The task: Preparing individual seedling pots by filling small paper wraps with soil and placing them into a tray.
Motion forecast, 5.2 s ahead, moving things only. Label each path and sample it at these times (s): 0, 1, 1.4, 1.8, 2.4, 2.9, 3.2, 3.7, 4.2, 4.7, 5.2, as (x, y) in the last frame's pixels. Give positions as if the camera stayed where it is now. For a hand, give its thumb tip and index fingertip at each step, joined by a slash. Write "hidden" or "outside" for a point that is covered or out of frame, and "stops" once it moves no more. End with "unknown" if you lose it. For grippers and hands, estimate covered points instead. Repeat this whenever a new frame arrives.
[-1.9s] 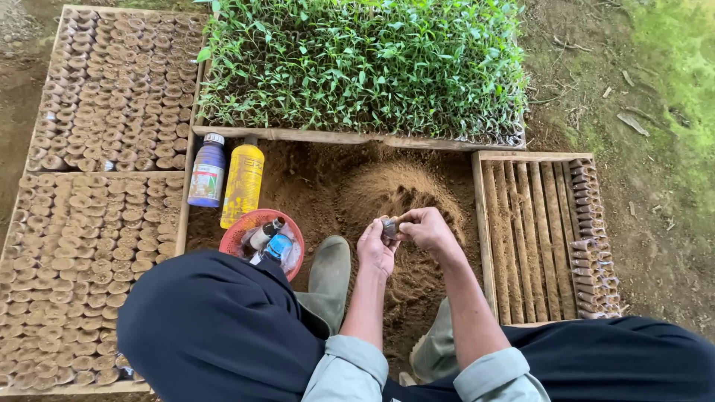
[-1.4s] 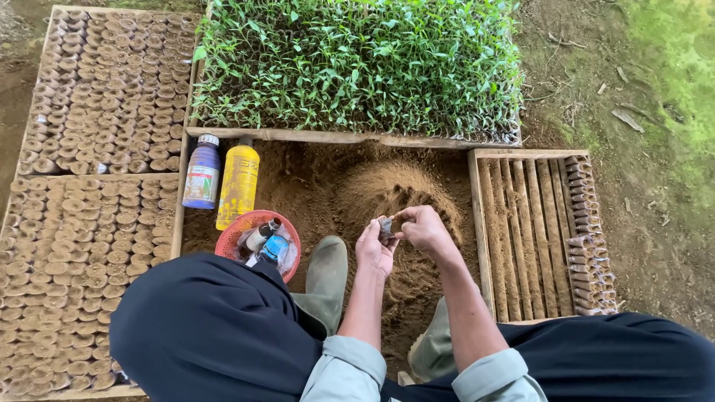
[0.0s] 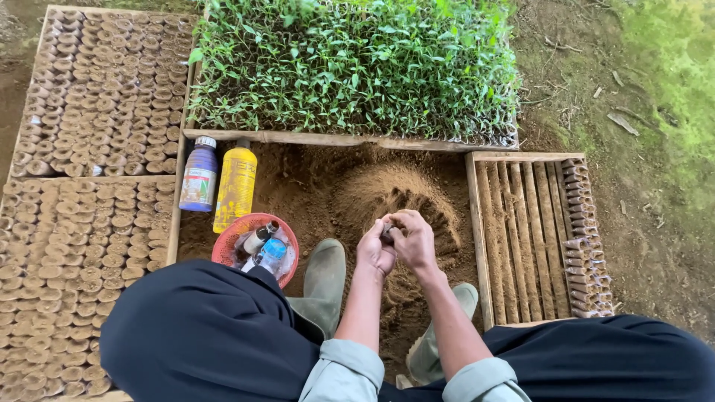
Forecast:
small translucent seedling wrap: (387, 232) (384, 228) (380, 227) (365, 229) (368, 227) (372, 226) (373, 228) (367, 227) (369, 226) stops
left hand: (376, 220)/(387, 215) (369, 222)/(381, 219) (369, 221)/(377, 218) (351, 221)/(360, 218) (352, 220)/(362, 215) (357, 220)/(365, 214) (359, 219)/(367, 215) (353, 222)/(364, 219) (352, 220)/(364, 216) (358, 219)/(366, 214) (365, 219)/(373, 214)
right hand: (392, 231)/(389, 220) (391, 237)/(388, 233) (385, 239)/(383, 236) (388, 234)/(396, 218) (381, 256)/(380, 255) (391, 220)/(388, 215) (382, 231)/(371, 218) (383, 265)/(385, 245) (379, 276)/(380, 272) (388, 222)/(386, 217) (377, 226)/(381, 218)

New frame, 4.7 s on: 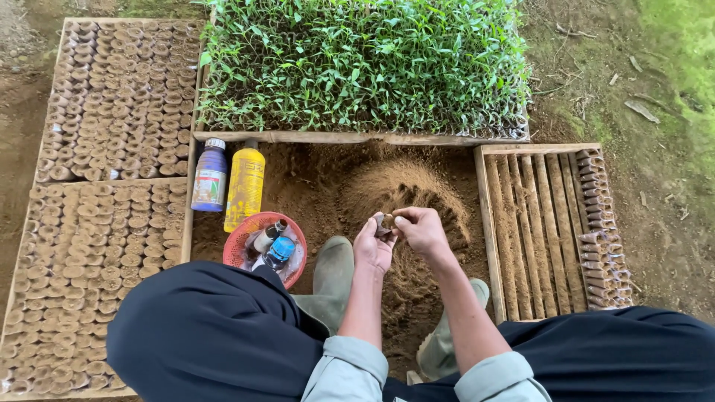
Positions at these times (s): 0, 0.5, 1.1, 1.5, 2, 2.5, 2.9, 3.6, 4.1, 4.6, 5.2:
small translucent seedling wrap: (383, 223) (385, 226) (375, 226) (377, 226) (382, 226) (394, 229) (387, 226) (401, 228) (413, 232) (466, 240) (594, 228)
left hand: (369, 217)/(377, 212) (375, 217)/(383, 212) (364, 222)/(370, 216) (364, 220)/(373, 214) (370, 219)/(379, 213) (385, 221)/(389, 210) (373, 220)/(386, 219) (388, 219)/(398, 223) (404, 220)/(410, 223) (461, 229)/(465, 234) (562, 220)/(554, 221)
right hand: (398, 220)/(396, 214) (388, 224)/(391, 216) (383, 265)/(395, 263) (395, 258)/(391, 256) (387, 225)/(395, 218) (408, 218)/(411, 216) (393, 261)/(403, 263) (418, 231)/(419, 226) (421, 226)/(419, 223) (477, 234)/(474, 233) (603, 228)/(602, 224)

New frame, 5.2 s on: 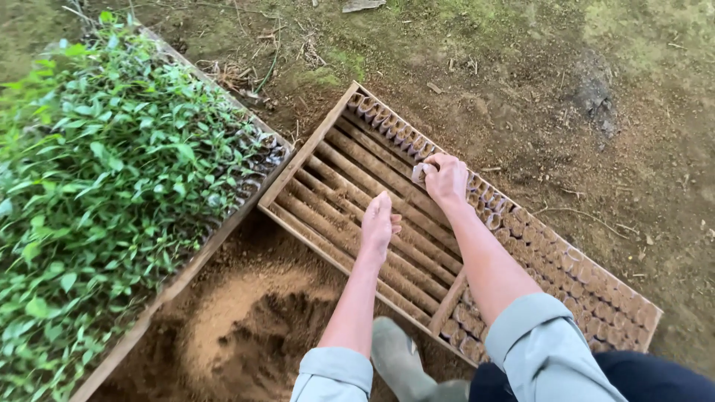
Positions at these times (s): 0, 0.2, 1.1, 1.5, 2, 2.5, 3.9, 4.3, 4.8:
left hand: (387, 197)/(386, 195) (399, 169)/(400, 170) (318, 278)/(310, 277) (251, 401)/outside outside outside outside outside outside
right hand: (427, 167)/(424, 163) (425, 160)/(422, 156) (337, 245)/(337, 243) (277, 368)/(268, 363) outside/(256, 398) outside outside outside outside

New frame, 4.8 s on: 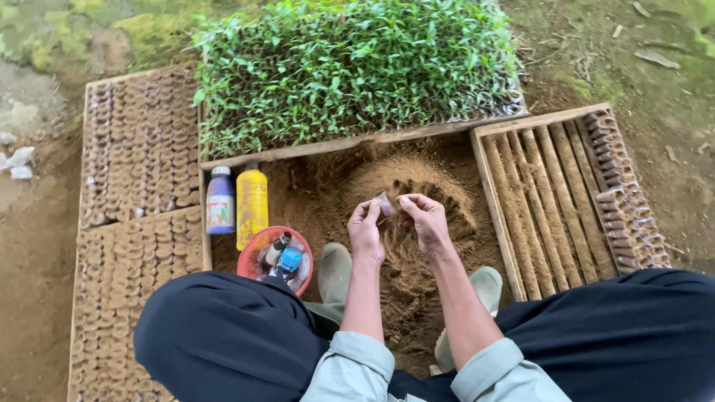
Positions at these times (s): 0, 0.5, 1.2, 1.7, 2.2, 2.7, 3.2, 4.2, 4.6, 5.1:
small translucent seedling wrap: (384, 205) (411, 206) (400, 214) (402, 218) (397, 220) (400, 219) (397, 218) (383, 222) stops
left hand: (376, 201)/(378, 201) (403, 202)/(406, 204) (393, 206)/(397, 210) (399, 210)/(404, 213) (390, 208)/(395, 212) (390, 207)/(400, 212) (379, 204)/(397, 207) (370, 216)/(375, 217) (368, 216)/(373, 215) (378, 214)/(381, 214)
right hand: (401, 198)/(398, 198) (421, 198)/(416, 204) (403, 213)/(403, 208) (405, 219)/(405, 214) (405, 221)/(401, 214) (398, 223)/(400, 209) (392, 224)/(396, 206) (394, 265)/(394, 247) (398, 252)/(398, 247) (395, 210)/(395, 206)

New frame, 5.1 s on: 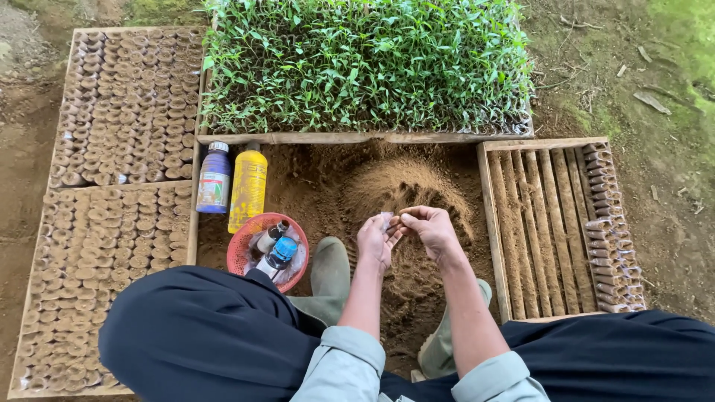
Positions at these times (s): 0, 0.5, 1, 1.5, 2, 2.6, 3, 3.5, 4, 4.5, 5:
right hand: (402, 215)/(402, 210) (401, 214)/(403, 218) (400, 229)/(402, 226) (406, 217)/(404, 215) (409, 223)/(405, 217) (406, 222)/(401, 213) (411, 224)/(404, 214) (412, 215)/(413, 207) (407, 251)/(418, 232) (401, 255)/(400, 252) (397, 222)/(403, 223)

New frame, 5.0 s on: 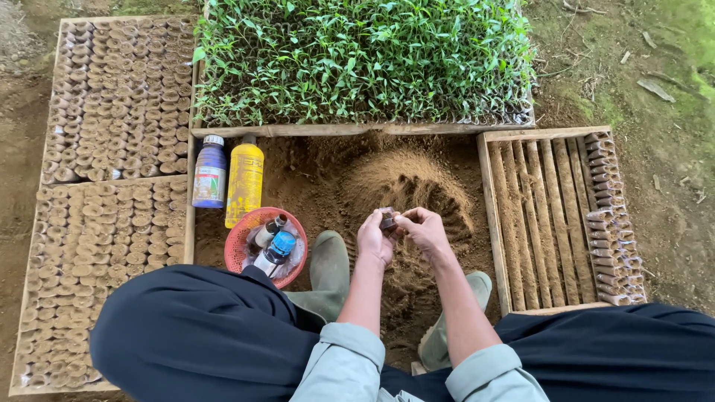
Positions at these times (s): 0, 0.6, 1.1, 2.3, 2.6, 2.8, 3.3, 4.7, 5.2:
small translucent seedling wrap: (388, 221) (392, 221) (390, 222) (392, 220) (392, 220) (392, 218) (391, 225) (374, 208) (373, 209)
left hand: (374, 208)/(382, 210) (380, 210)/(392, 212) (375, 210)/(392, 211) (379, 211)/(388, 212) (380, 210)/(391, 211) (380, 210)/(390, 213) (389, 211)/(392, 208) (360, 199)/(371, 198) (362, 199)/(372, 198)
right hand: (395, 219)/(402, 219) (392, 223)/(403, 221) (413, 208)/(412, 205) (403, 217)/(400, 221) (394, 226)/(395, 226) (401, 221)/(399, 223) (391, 216)/(392, 223) (394, 205)/(393, 199) (388, 204)/(380, 196)

